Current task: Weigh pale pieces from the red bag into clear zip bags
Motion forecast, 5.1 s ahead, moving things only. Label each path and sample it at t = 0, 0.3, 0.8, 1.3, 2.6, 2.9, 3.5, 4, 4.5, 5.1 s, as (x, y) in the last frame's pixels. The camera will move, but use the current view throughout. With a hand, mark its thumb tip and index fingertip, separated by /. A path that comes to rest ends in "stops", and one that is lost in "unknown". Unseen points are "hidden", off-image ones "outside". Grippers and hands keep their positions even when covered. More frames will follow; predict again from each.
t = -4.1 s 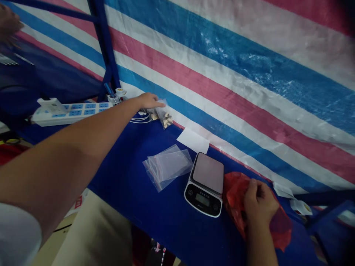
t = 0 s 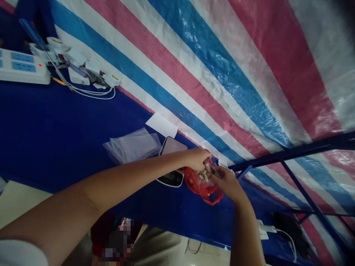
clear zip bags filled with pale pieces: (208, 174) (208, 175) (211, 173) (209, 171) (203, 180) hidden hidden hidden hidden hidden
red plastic bag: (201, 184) (201, 184) (202, 186) (203, 182) (204, 188) (204, 188) (204, 172) (212, 165) stops
stack of empty clear zip bags: hidden hidden hidden hidden hidden (222, 181) (157, 179) (171, 204) (199, 208) (209, 209)
left hand: (203, 168)/(211, 161) (205, 166)/(205, 167) (207, 165)/(210, 166) (222, 160)/(223, 151) (233, 153)/(229, 150) (205, 145)/(210, 166) (148, 173)/(147, 161) (166, 191)/(162, 185) (190, 192)/(186, 195) (197, 197)/(205, 191)
right hand: (208, 173)/(208, 171) (212, 172)/(210, 171) (217, 165)/(213, 170) (219, 165)/(215, 168) unknown

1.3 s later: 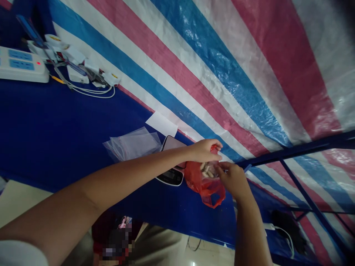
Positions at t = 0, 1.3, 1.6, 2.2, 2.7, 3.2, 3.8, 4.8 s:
clear zip bags filled with pale pieces: (210, 171) (204, 179) hidden hidden hidden hidden hidden hidden
red plastic bag: (203, 181) (205, 188) (205, 188) (204, 171) (212, 164) stops
stack of empty clear zip bags: hidden hidden (222, 180) (157, 178) (171, 203) (199, 207) (209, 208) (209, 201)
left hand: (222, 160)/(223, 150) (234, 153)/(230, 150) (205, 145)/(211, 165) (148, 172)/(147, 160) (166, 191)/(163, 184) (190, 191)/(186, 194) (197, 196)/(205, 190) (201, 192)/(205, 188)

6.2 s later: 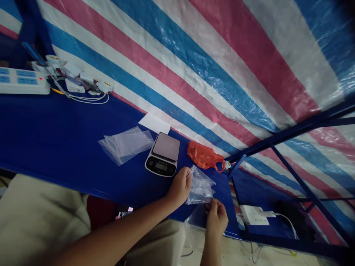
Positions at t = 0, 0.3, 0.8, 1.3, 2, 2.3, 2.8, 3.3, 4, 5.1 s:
left hand: (191, 175)/(192, 178) (194, 169)/(191, 172) (196, 177)/(197, 178) (197, 170)/(195, 175) (198, 169)/(193, 176) (198, 178)/(196, 183) (201, 176)/(198, 181) (194, 186)/(201, 176) (193, 193)/(196, 193) (186, 190)/(190, 180)
right hand: (213, 198)/(211, 201) (221, 190)/(220, 190) (227, 193)/(229, 192) (213, 200)/(212, 194) (214, 193)/(219, 186) (217, 193)/(219, 188) (223, 191)/(213, 188) (223, 197)/(222, 198) (199, 204)/(207, 194) (208, 208)/(213, 202)

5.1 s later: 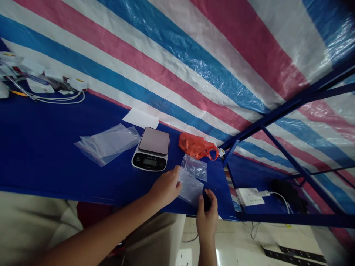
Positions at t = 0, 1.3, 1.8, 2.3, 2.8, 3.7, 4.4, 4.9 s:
stack of empty clear zip bags: (192, 180) (202, 176) (199, 183) (199, 182) (195, 179) (192, 177) (197, 180) (193, 179)
left hand: (178, 183)/(181, 172) (199, 170)/(194, 170) (194, 178)/(192, 171) (191, 184)/(194, 174) (190, 184)/(193, 172) (189, 184)/(192, 171) (191, 173)/(189, 155) (191, 173)/(192, 167)
right hand: (201, 197)/(207, 190) (210, 178)/(208, 174) (210, 183)/(209, 181) (214, 175)/(215, 172) (200, 182)/(206, 174) (192, 179)/(199, 169) (214, 181)/(215, 175) (218, 183)/(214, 178)

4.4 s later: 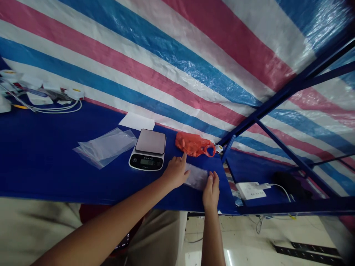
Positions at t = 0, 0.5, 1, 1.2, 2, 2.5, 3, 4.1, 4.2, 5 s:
stack of empty clear zip bags: (196, 177) (191, 176) (106, 117) (98, 115) (88, 116) stops
stack of empty clear zip bags: (105, 147) (105, 147) (105, 147) (105, 147) (107, 147) (70, 153) (71, 153) (79, 150) (80, 149) (86, 152)
left hand: (189, 170)/(185, 154) (188, 171)/(189, 165) (94, 110)/(88, 109) (81, 112)/(69, 105) (101, 150)/(91, 140) (62, 145)/(60, 133) (68, 152)/(68, 144) (76, 152)/(62, 142) (77, 153)/(61, 140) (65, 150)/(70, 142)
right hand: (211, 177)/(213, 171) (216, 178)/(213, 174) (214, 178)/(212, 176) (212, 178)/(212, 177) (211, 178)/(211, 177) (98, 176)/(127, 153) (92, 157)/(101, 151) (101, 154)/(109, 148) (101, 155)/(110, 148) (108, 155)/(113, 152)

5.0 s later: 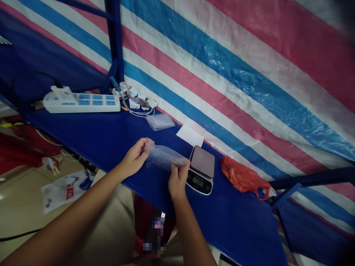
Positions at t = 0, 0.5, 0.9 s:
stack of empty clear zip bags: (165, 158) (162, 152) (151, 151)
left hand: (151, 151)/(153, 144) (148, 150)/(141, 139) (140, 149)/(140, 145)
right hand: (175, 164)/(178, 162) (174, 160)/(181, 156) (170, 155)/(174, 148)

